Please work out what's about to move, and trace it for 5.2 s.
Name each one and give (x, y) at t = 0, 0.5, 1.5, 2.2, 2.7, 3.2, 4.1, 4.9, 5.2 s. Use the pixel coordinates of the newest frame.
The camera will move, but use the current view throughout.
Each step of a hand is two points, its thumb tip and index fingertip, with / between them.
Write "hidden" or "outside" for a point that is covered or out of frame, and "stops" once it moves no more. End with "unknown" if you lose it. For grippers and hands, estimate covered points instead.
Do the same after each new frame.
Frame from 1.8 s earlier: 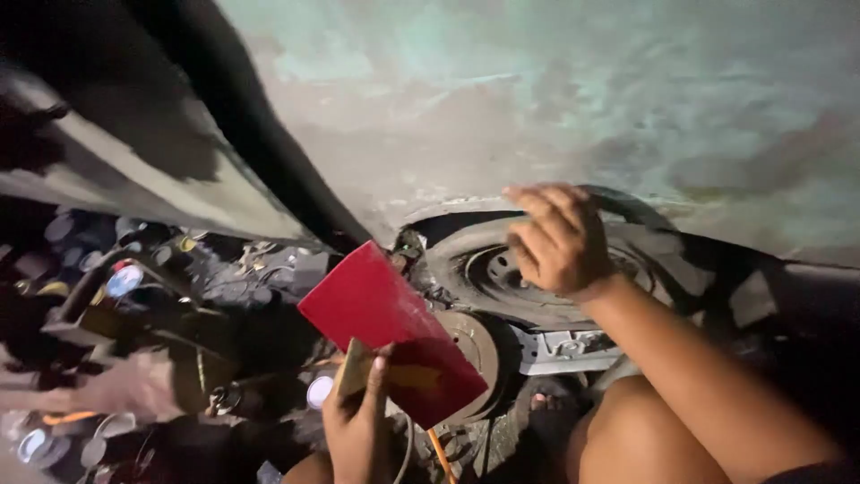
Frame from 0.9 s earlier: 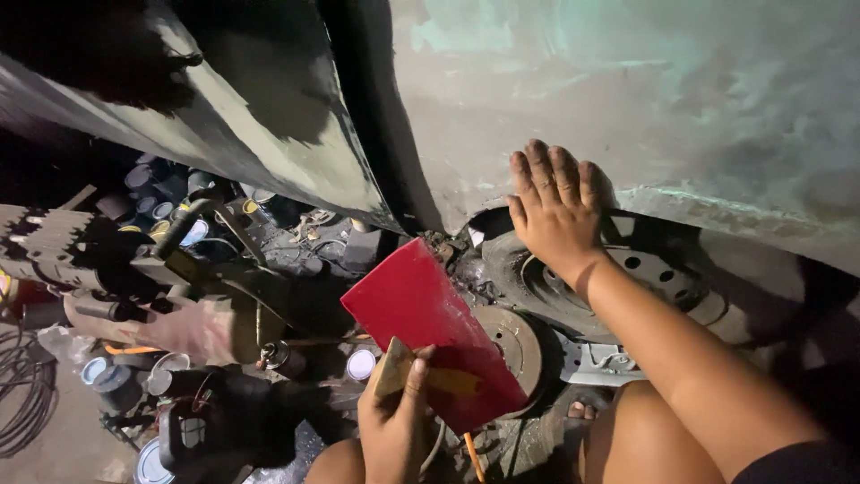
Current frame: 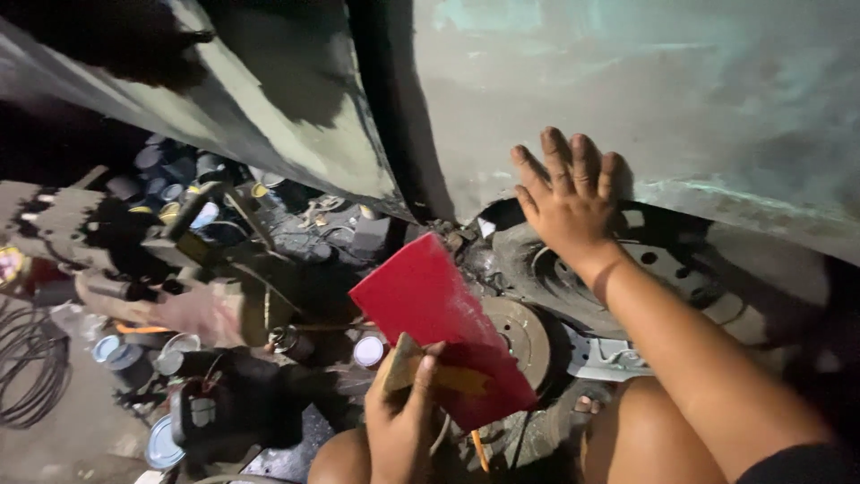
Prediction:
red rectangular plastic spreader: (442, 333) (446, 335) (451, 341) (443, 327) (519, 232) outside (664, 93) (633, 65) (509, 193)
yellow-handled putty scraper: (431, 372) (429, 374) (438, 381) (432, 367) (509, 264) (572, 255) hidden (638, 310) (631, 317)
left hand: (428, 360)/(438, 348) (430, 361)/(441, 348) (438, 366)/(450, 354) (429, 351)/(438, 338) (525, 263)/(518, 239) (427, 40)/outside (596, 140)/(681, 59) (585, 108)/(638, 13) (502, 250)/(511, 240)
right hand: (509, 188)/(512, 148) (510, 187)/(529, 140) (522, 182)/(534, 131) (518, 212)/(546, 217) (567, 287)/(529, 235) (580, 262)/(566, 258) (646, 366)/(608, 360) (642, 328)/(634, 304) (635, 329)/(635, 331)

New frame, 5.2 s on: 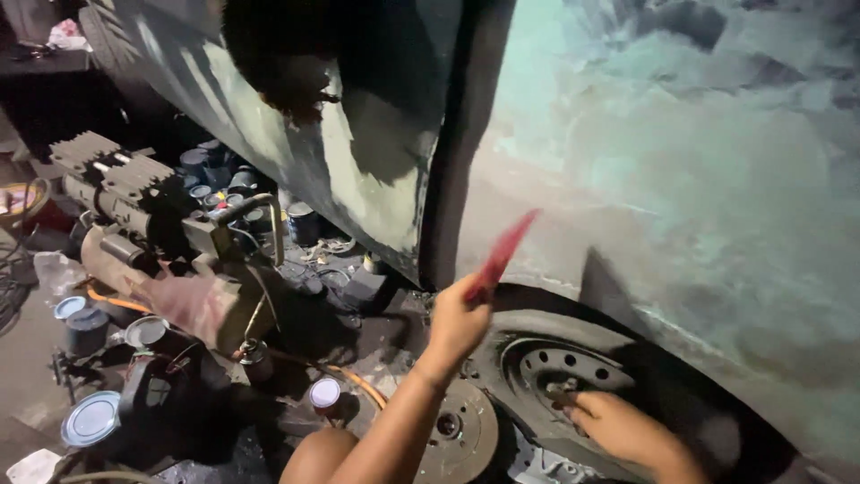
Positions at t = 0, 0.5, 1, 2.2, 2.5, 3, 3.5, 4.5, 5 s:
red rectangular plastic spreader: (497, 262) (439, 295) (412, 270) (416, 286) (409, 285) (393, 292) (394, 299) (412, 295) (412, 308)
yellow-handled putty scraper: (564, 401) (542, 337) (501, 334) (509, 365) (508, 381) (495, 406) (481, 408) (484, 393) (485, 415)
left hand: (480, 303)/(489, 297) (440, 297)/(434, 294) (414, 277)/(410, 272) (410, 269)/(410, 268) (401, 264)/(402, 264) (377, 269)/(402, 280) (377, 277)/(414, 288) (401, 278)/(408, 302) (408, 274)/(433, 293)
right hand: (566, 411)/(565, 415) (536, 344)/(551, 324) (490, 323)/(483, 320) (493, 342)/(476, 355) (484, 359)/(474, 376) (467, 382)/(445, 400) (453, 385)/(433, 406) (462, 368)/(452, 390) (454, 392)/(442, 415)

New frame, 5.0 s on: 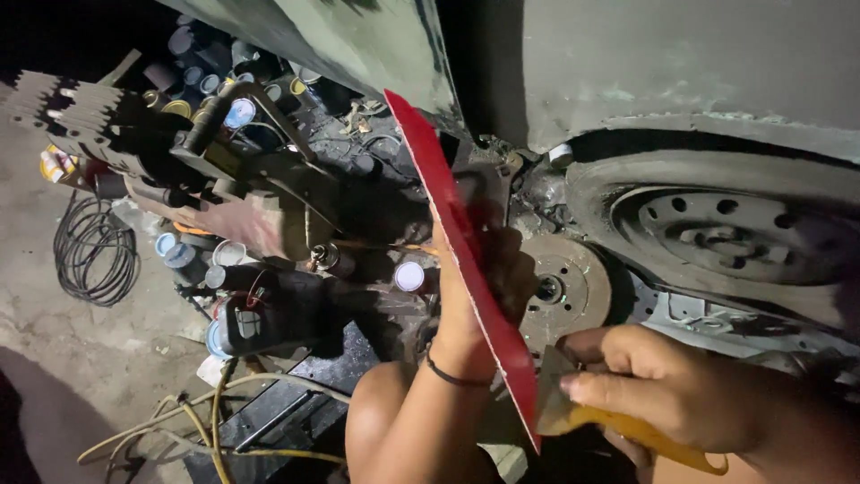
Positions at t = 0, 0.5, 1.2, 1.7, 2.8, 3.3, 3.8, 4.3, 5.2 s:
red rectangular plastic spreader: (468, 263) (492, 275) (470, 276) (440, 267) (420, 274) (422, 278) (418, 281) (431, 283) (431, 282)
yellow-handled putty scraper: (618, 419) (604, 415) (599, 414) (571, 395) (574, 404) (570, 401) (569, 394) (570, 391) (572, 388)
left hand: (447, 207)/(498, 226) (464, 213)/(524, 239) (511, 216)/(534, 222) (491, 226)/(509, 243) (462, 232)/(470, 259) (468, 239)/(479, 266) (459, 241)/(477, 268) (485, 232)/(493, 273) (468, 243)/(492, 271)
right hand: (561, 385)/(546, 412) (552, 376)/(547, 403) (546, 375)/(542, 404) (533, 360)/(530, 379) (531, 363)/(520, 387) (526, 359)/(500, 361) (529, 352)/(528, 383) (531, 351)/(515, 372) (535, 346)/(540, 370)

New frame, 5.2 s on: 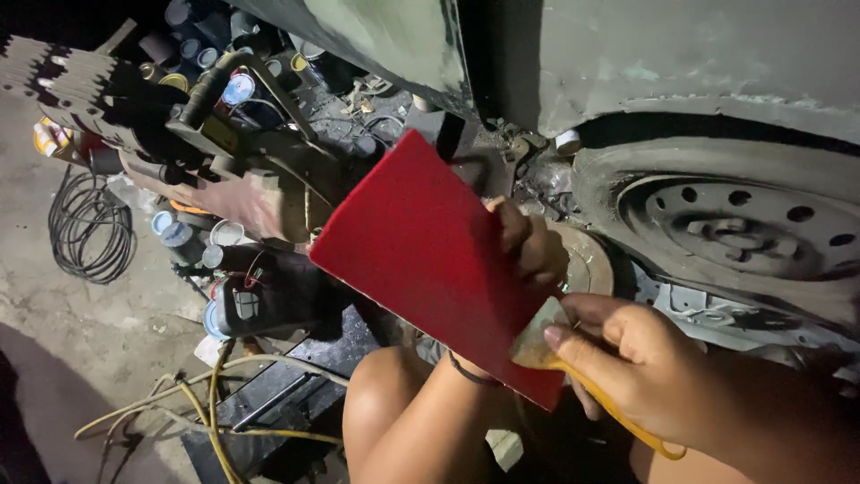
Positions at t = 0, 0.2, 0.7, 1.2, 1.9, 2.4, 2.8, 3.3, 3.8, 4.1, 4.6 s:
red rectangular plastic spreader: (441, 266) (436, 266) (442, 270) (437, 267) (439, 271) (435, 274) (433, 274) (453, 279) (466, 279) (483, 278) (514, 197)
yellow-handled putty scraper: (583, 378) (585, 380) (586, 375) (584, 381) (580, 382) (580, 378) (582, 378) (583, 378) (586, 377) (590, 373) (664, 261)
left hand: (481, 226)/(505, 256) (481, 224)/(501, 253) (485, 230)/(507, 255) (489, 216)/(504, 254) (494, 216)/(511, 249) (480, 232)/(507, 261) (479, 233)/(508, 262) (488, 231)/(513, 261) (482, 212)/(506, 246) (472, 214)/(496, 253) (461, 184)/(491, 196)
right hand: (546, 335)/(550, 359) (547, 338)/(547, 361) (549, 335)/(534, 350) (542, 342)/(531, 364) (542, 342)/(536, 365) (548, 338)/(529, 353) (543, 339)/(551, 364) (549, 342)/(541, 361) (555, 341)/(549, 359) (562, 334)/(544, 355) (680, 229)/(656, 238)

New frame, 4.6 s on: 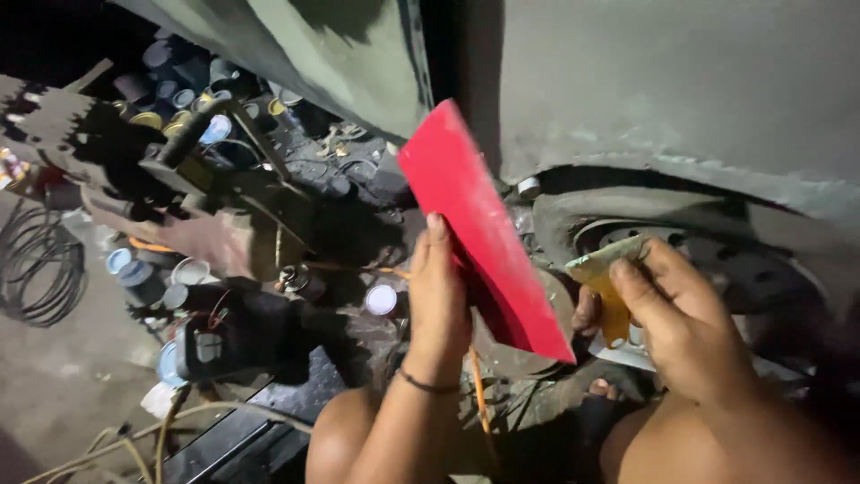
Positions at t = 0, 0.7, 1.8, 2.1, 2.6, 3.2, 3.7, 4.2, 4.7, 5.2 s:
red rectangular plastic spreader: (481, 235) (504, 245) (494, 239) (493, 238) (483, 234) (467, 222) (494, 237) (494, 246) (513, 257) (503, 249)
yellow-handled putty scraper: (611, 292) (623, 260) (614, 267) (616, 262) (610, 267) (609, 268) (610, 304) stops
left hand: (433, 223)/(461, 235) (461, 233)/(465, 241) (455, 230)/(460, 231) (457, 231)/(459, 232) (478, 224)/(457, 214) (455, 233)/(429, 203) (495, 245)/(479, 231) (493, 248)/(479, 230) (517, 259)/(501, 234) (505, 253)/(488, 234)
right hand: (623, 263)/(604, 272) (583, 266)/(610, 267) (557, 272)/(589, 253) (577, 261)/(596, 271) (554, 280)/(582, 244) (607, 250)/(597, 245) (586, 273)/(591, 243) (588, 270)/(608, 252) stops

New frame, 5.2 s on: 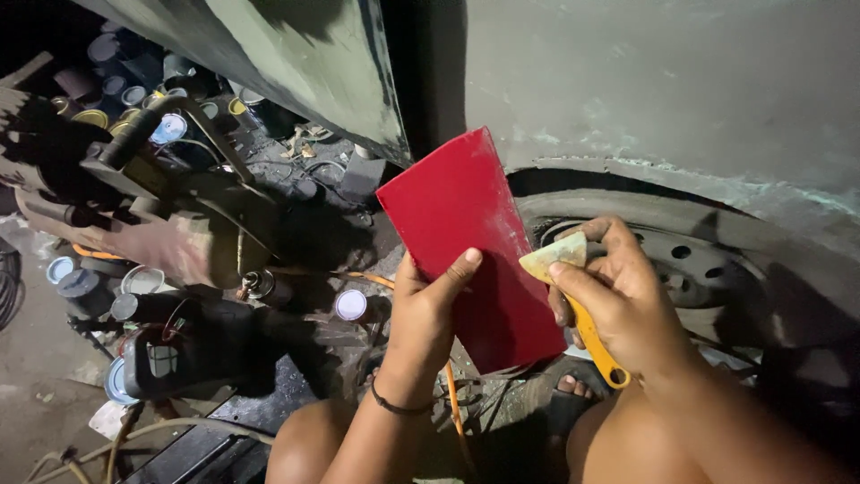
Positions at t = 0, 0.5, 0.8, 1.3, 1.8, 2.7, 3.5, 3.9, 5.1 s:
red rectangular plastic spreader: (472, 250) (471, 250) (480, 254) (494, 264) (488, 263) (488, 266) (493, 274) (450, 243) (435, 239)
yellow-handled putty scraper: (578, 308) (579, 309) (580, 307) (585, 302) (583, 303) (581, 304) (583, 301) (567, 315) (568, 275)
left hand: (474, 254)/(457, 236) (475, 255)/(458, 234) (483, 257)/(467, 242) (497, 266)/(483, 246) (490, 264)/(476, 242) (490, 263)/(473, 239) (494, 269)/(480, 247) (450, 243)/(434, 230) (440, 220)/(419, 223)
right hand: (554, 268)/(575, 251) (556, 268)/(577, 254) (557, 265)/(577, 253) (565, 260)/(591, 245) (566, 259)/(593, 242) (560, 262)/(583, 248) (565, 260)/(592, 241) (538, 282)/(549, 264) (570, 249)/(555, 233)

